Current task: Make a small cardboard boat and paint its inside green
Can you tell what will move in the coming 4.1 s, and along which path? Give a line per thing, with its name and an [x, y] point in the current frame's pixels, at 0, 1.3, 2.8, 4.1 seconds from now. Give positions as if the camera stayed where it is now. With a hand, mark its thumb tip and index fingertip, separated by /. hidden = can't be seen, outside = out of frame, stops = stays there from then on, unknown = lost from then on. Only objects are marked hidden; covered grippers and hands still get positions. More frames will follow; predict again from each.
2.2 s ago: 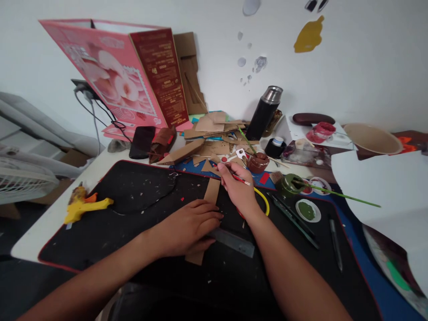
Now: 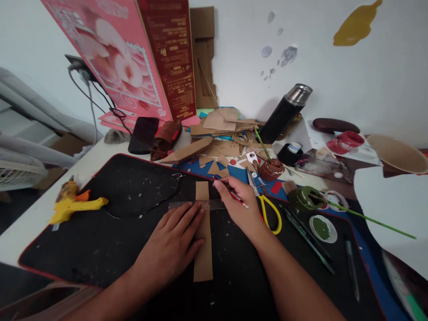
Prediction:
red pencil: [232, 193] [228, 193] [229, 192] [222, 199]
right hand: [215, 181]/[214, 188] [212, 183]/[209, 187] [213, 181]/[210, 190] [205, 189]/[204, 205]

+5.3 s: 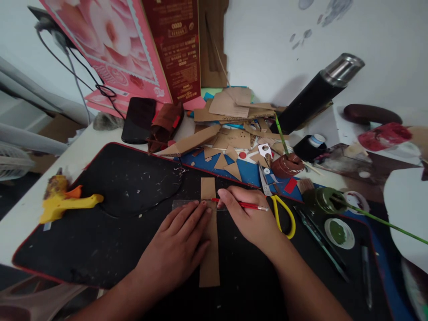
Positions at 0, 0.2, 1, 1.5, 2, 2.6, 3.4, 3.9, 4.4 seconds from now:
red pencil: [241, 204] [243, 202] [255, 191] [264, 192] [258, 191] [244, 193] stops
clear plastic ruler: [201, 204] [201, 205] [218, 224] [218, 222] [204, 243] [182, 252] [195, 282] [186, 276] [182, 257]
left hand: [206, 235]/[213, 210] [205, 234]/[212, 211] [197, 227]/[200, 217] [192, 224]/[191, 222] [187, 225]/[190, 231] [171, 224]/[179, 232] [180, 243]/[192, 257] [183, 248]/[197, 244] [210, 282]/[219, 255]
right hand: [219, 189]/[220, 211] [223, 187]/[224, 210] [238, 178]/[232, 189] [248, 178]/[240, 195] [242, 179]/[236, 194] [227, 183]/[226, 194] [227, 183]/[226, 194] [227, 183]/[227, 196] [225, 183]/[221, 191]

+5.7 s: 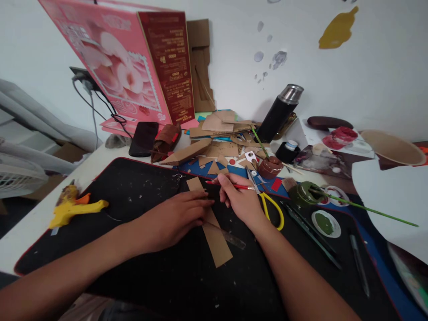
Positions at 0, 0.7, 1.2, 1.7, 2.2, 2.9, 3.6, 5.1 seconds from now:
clear plastic ruler: [215, 227] [205, 223] hidden hidden hidden hidden hidden [212, 237]
left hand: [201, 219]/[205, 223] [203, 232]/[207, 231] [205, 232]/[205, 230] [205, 233]/[205, 231] [204, 234]/[205, 232] [204, 233]/[206, 231] [205, 233]/[205, 230] [189, 218]/[198, 224]

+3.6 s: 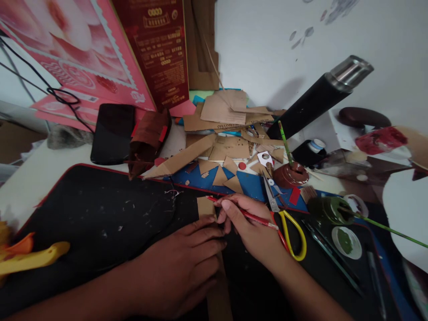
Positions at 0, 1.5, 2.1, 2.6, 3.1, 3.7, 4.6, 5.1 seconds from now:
red pencil: [243, 213] [260, 213] [262, 207] [264, 208] [271, 207] [272, 202] [258, 206] [260, 209]
clear plastic ruler: hidden [231, 293] [210, 265] [216, 247] [218, 249] [180, 233] [223, 269] [245, 268]
rectangular cardboard strip: [215, 261] [215, 261] [209, 257] [210, 257] [214, 259] [196, 225] [220, 251] [226, 244]
left hand: [218, 281]/[217, 274] [198, 274]/[211, 280] [174, 242]/[221, 228] [194, 230]/[215, 229] [196, 238]/[197, 240] [213, 277]/[193, 242] [208, 305]/[205, 295] [219, 259]/[240, 246]
right hand: [222, 201]/[217, 212] [242, 200]/[234, 209] [247, 193]/[235, 205] [251, 192]/[236, 203] [259, 192]/[244, 203] [262, 191]/[244, 199] [243, 196]/[237, 203] [241, 198]/[234, 204]

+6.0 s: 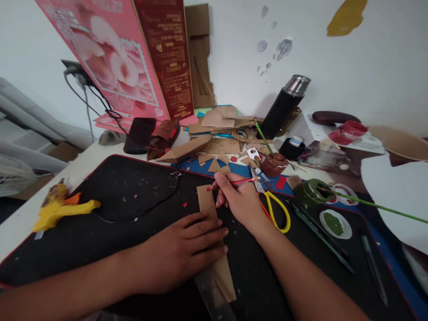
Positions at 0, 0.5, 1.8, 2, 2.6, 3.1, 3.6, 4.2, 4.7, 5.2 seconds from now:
clear plastic ruler: [207, 284] [209, 270] [206, 261] stops
left hand: [204, 259]/[225, 252] [201, 249]/[221, 247] [204, 252]/[221, 245] [206, 253]/[221, 245] [206, 254]/[220, 245] [205, 252]/[219, 245] [204, 251]/[221, 245] [204, 250]/[220, 246] [206, 249]/[220, 246] [201, 247]/[220, 247]

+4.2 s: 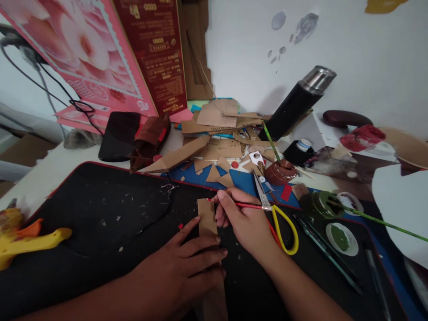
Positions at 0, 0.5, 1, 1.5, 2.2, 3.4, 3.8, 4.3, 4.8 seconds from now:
clear plastic ruler: [209, 298] [208, 298] [208, 297] [209, 295] [210, 295] outside outside [164, 272] [180, 267]
left hand: [205, 280]/[224, 276] [207, 275]/[223, 274] [201, 276]/[224, 276] [195, 272]/[224, 275] [206, 277]/[225, 275] [197, 293]/[216, 269] [178, 251]/[206, 236] [173, 228]/[206, 218] [180, 241]/[203, 219]
right hand: [217, 189]/[213, 204] [214, 189]/[212, 206] [223, 187]/[215, 201] [216, 191]/[212, 204] [216, 190]/[211, 204] [226, 187]/[219, 198] [224, 188]/[218, 200] [224, 187]/[217, 200] [221, 189]/[215, 202]

